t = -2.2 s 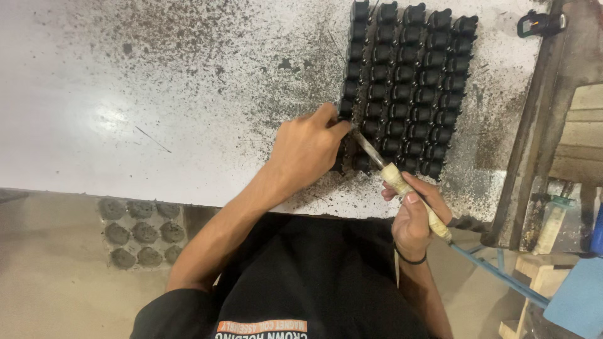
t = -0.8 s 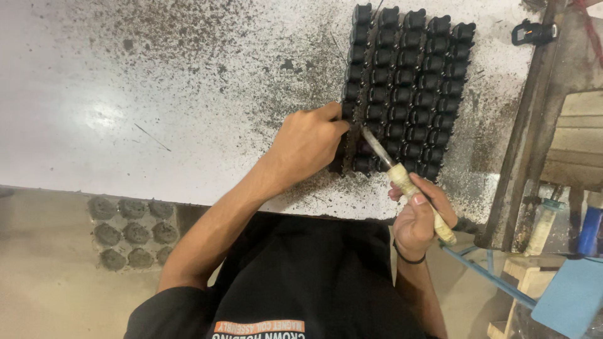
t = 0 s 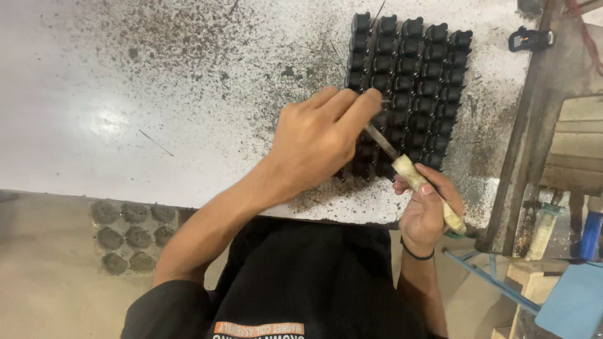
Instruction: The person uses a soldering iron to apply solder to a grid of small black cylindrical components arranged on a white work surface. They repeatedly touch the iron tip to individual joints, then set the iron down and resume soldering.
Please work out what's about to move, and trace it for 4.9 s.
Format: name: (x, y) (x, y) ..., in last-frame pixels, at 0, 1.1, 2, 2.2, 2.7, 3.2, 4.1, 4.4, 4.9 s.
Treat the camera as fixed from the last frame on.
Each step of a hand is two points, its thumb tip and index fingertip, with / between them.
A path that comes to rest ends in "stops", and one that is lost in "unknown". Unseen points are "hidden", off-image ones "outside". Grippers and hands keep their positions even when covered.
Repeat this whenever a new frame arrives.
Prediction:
soldering iron with cream handle: (407, 169) (409, 164) (415, 166) (423, 160) (408, 148) (410, 147) (413, 144) (420, 147) (414, 131)
thin solder wire: (384, 101) (357, 112) (357, 113) (358, 108) (360, 97) (365, 98) (362, 93) (363, 93) (368, 71)
left hand: (357, 113)/(370, 101) (342, 123)/(346, 120) (342, 118)/(349, 111) (361, 112)/(379, 100) (341, 105)/(347, 100) (350, 104)/(351, 101) (344, 101)/(348, 98) (345, 101)/(352, 95) (353, 66)/(372, 50)
right hand: (428, 188)/(420, 168) (429, 179)/(422, 159) (444, 180)/(435, 159) (449, 171)/(440, 150) (427, 160)/(420, 141) (430, 156)/(421, 139) (431, 156)/(423, 138) (442, 155)/(432, 136) (431, 138)/(424, 122)

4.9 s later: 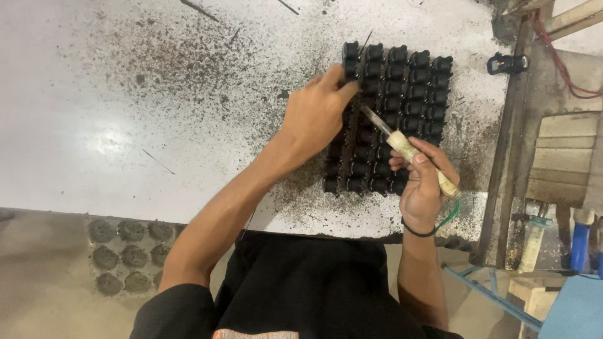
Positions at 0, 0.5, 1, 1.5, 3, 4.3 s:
soldering iron with cream handle: (404, 147) (404, 145) (410, 144) (402, 144) (410, 127) (404, 110)
thin solder wire: (359, 92) (359, 96) (349, 94) (356, 94) (359, 79) (352, 67)
left hand: (344, 87)/(362, 73) (339, 103)/(347, 99) (339, 101)/(359, 98) (343, 101)/(345, 99) (344, 89)/(344, 88) (336, 69)/(347, 63)
right hand: (420, 154)/(413, 138) (421, 151)/(411, 137) (426, 153)/(418, 136) (420, 151)/(411, 136) (424, 133)/(417, 121) (420, 116)/(414, 104)

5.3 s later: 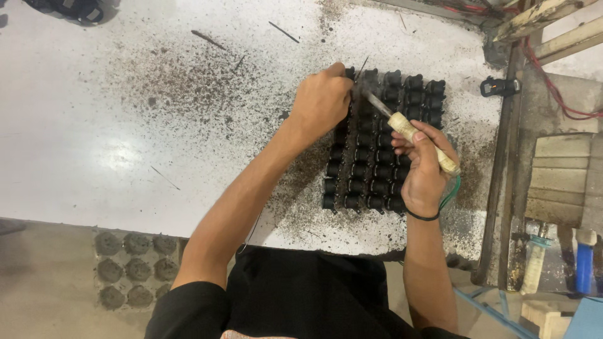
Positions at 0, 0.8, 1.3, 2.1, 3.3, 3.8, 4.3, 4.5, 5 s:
soldering iron with cream handle: (405, 128) (401, 128) (411, 104) (406, 110) (422, 107) (426, 111) stops
thin solder wire: (355, 86) (354, 84) (354, 80) (354, 73) (352, 71) (375, 65) (374, 77) stops
left hand: (343, 89)/(346, 91) (344, 88)/(344, 86) outside (344, 74)/(343, 77) (343, 73)/(344, 75) (364, 61)/(376, 55) (363, 77)/(363, 81) stops
right hand: (418, 133)/(412, 122) (415, 133)/(410, 122) (427, 104)/(417, 96) (419, 111)/(409, 103) (438, 110)/(431, 99) (438, 115)/(432, 105) stops

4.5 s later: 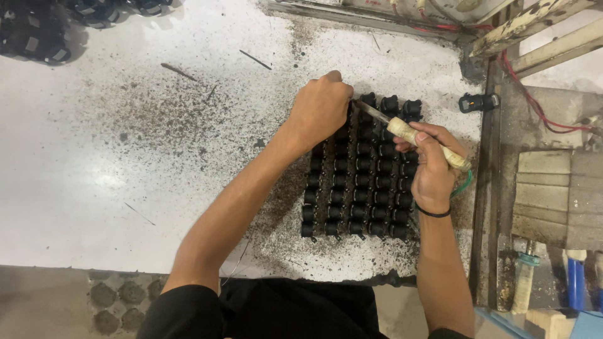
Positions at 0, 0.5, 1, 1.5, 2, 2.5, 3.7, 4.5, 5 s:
soldering iron with cream handle: (407, 133) (405, 133) (402, 133) (420, 146) (400, 148) (403, 150) (398, 164) stops
thin solder wire: (352, 97) (352, 97) (349, 97) (340, 94) (347, 110) (348, 111) (346, 126) stops
left hand: (341, 98)/(341, 100) (343, 100)/(340, 102) (339, 98)/(339, 100) (333, 102)/(334, 100) (338, 113)/(342, 112) (336, 116)/(336, 116) (335, 129)/(340, 125) (339, 133)/(339, 131) (340, 127)/(339, 127)
right hand: (423, 134)/(413, 125) (423, 134)/(414, 126) (419, 136)/(410, 127) (433, 151)/(427, 139) (414, 151)/(406, 141) (414, 152)/(406, 143) (412, 168)/(405, 157) stops

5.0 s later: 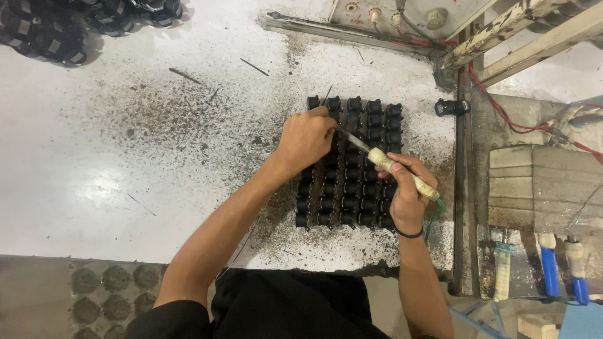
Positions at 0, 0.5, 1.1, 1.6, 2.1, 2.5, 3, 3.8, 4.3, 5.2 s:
soldering iron with cream handle: (384, 161) (408, 168) (386, 174) (392, 174) (390, 173) (407, 173) (386, 191) (383, 196) (382, 199) (383, 215)
thin solder wire: (336, 126) (332, 117) (338, 142) (338, 143) (340, 138) (340, 134) (338, 155) (341, 157) (337, 156) (338, 171)
left hand: (330, 129)/(330, 129) (328, 128)/(326, 123) (329, 144)/(329, 145) (329, 150)/(332, 148) (329, 145)/(332, 143) (331, 142)/(330, 135) (326, 162)/(331, 159) (328, 165)/(331, 162) (325, 164)/(330, 161) (324, 177)/(331, 172)
right hand: (400, 164)/(393, 155) (420, 173)/(413, 162) (400, 178)/(393, 168) (407, 176)/(399, 168) (407, 177)/(399, 167) (423, 179)/(415, 168) (405, 198)/(396, 186) (397, 205)/(392, 192) (397, 207)/(393, 193) (400, 225)/(396, 212)

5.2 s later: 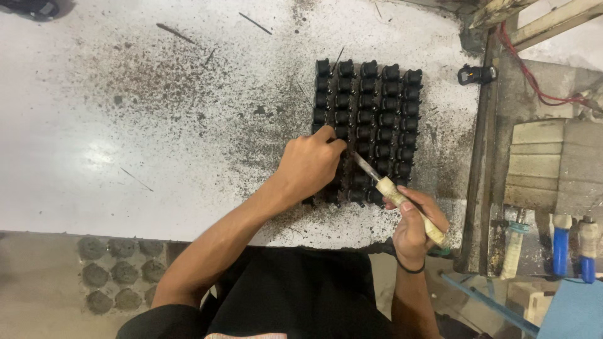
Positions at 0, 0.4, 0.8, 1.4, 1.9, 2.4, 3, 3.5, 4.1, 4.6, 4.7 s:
soldering iron with cream handle: (391, 192) (394, 192) (394, 191) (394, 192) (414, 201) (395, 198) (385, 208) (382, 210) (386, 208) (380, 209) (377, 212)
thin solder wire: (347, 146) (351, 147) (347, 144) (349, 141) (337, 143) (337, 149) (344, 161) (341, 162) (342, 159) stops
left hand: (331, 152)/(339, 147) (336, 156)/(339, 152) (336, 151)/(342, 148) (337, 149)/(340, 146) (331, 152)/(331, 146) (324, 157)/(329, 150) (329, 170)/(337, 162) (331, 171)/(333, 166) (328, 165)/(335, 160) stops
right hand: (409, 203)/(405, 190) (413, 202)/(407, 188) (412, 202)/(406, 187) (412, 201)/(407, 187) (428, 214)/(423, 198) (409, 209)/(407, 194) (401, 221)/(397, 207) (397, 219)/(392, 205) (398, 219)/(395, 204) (394, 223)/(391, 208) (389, 225)/(386, 209)

